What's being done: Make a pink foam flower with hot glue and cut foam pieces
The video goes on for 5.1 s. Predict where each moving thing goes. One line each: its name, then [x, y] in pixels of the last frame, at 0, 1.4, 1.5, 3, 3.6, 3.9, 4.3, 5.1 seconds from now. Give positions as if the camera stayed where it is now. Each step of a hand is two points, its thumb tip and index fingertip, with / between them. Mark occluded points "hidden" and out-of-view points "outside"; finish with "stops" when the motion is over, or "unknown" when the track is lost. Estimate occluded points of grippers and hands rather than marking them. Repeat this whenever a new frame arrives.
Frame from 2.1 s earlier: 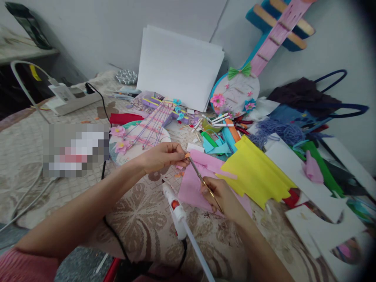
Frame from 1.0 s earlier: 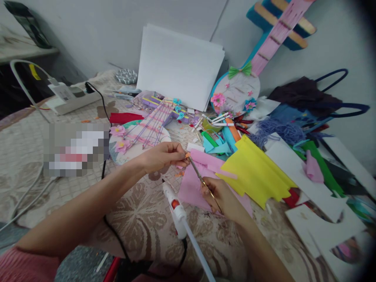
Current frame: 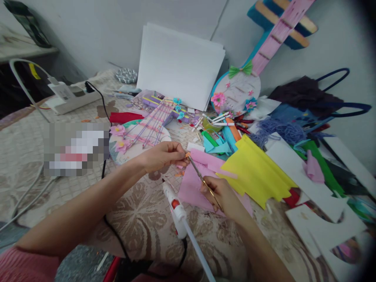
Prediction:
gold-handled scissors: [204, 182] [204, 182] [204, 182] [204, 182] [204, 182] [203, 183] [203, 181] [212, 156]
left hand: [189, 157]/[184, 157] [189, 157]/[184, 157] [189, 158]/[184, 158] [189, 157]/[184, 158] [189, 157]/[184, 158] [189, 156]/[185, 158] [189, 156]/[185, 157] [192, 161]/[188, 164]
right hand: [199, 185]/[206, 196] [198, 186]/[206, 197] [198, 186]/[206, 197] [198, 187]/[207, 198] [198, 187]/[208, 198] [198, 188]/[207, 197] [198, 186]/[206, 197] [199, 165]/[198, 164]

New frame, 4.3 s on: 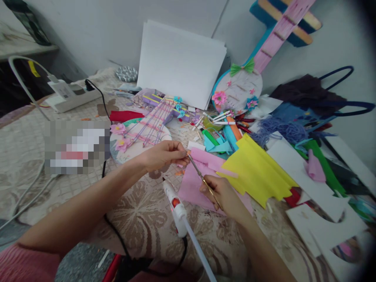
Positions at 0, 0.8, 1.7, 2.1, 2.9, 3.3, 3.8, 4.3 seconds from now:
gold-handled scissors: [204, 180] [213, 155] [205, 147] [205, 148] [202, 181] stops
right hand: [198, 185]/[207, 196] [200, 164]/[199, 163] [196, 157]/[196, 157] [203, 148]/[197, 158] [203, 187]/[203, 197] [199, 186]/[203, 197] stops

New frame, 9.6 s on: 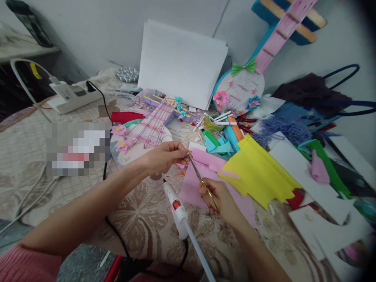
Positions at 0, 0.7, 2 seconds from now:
gold-handled scissors: [202, 182] [202, 182] [212, 178]
right hand: [198, 188]/[204, 198] [198, 188]/[203, 197] [209, 182]/[215, 188]

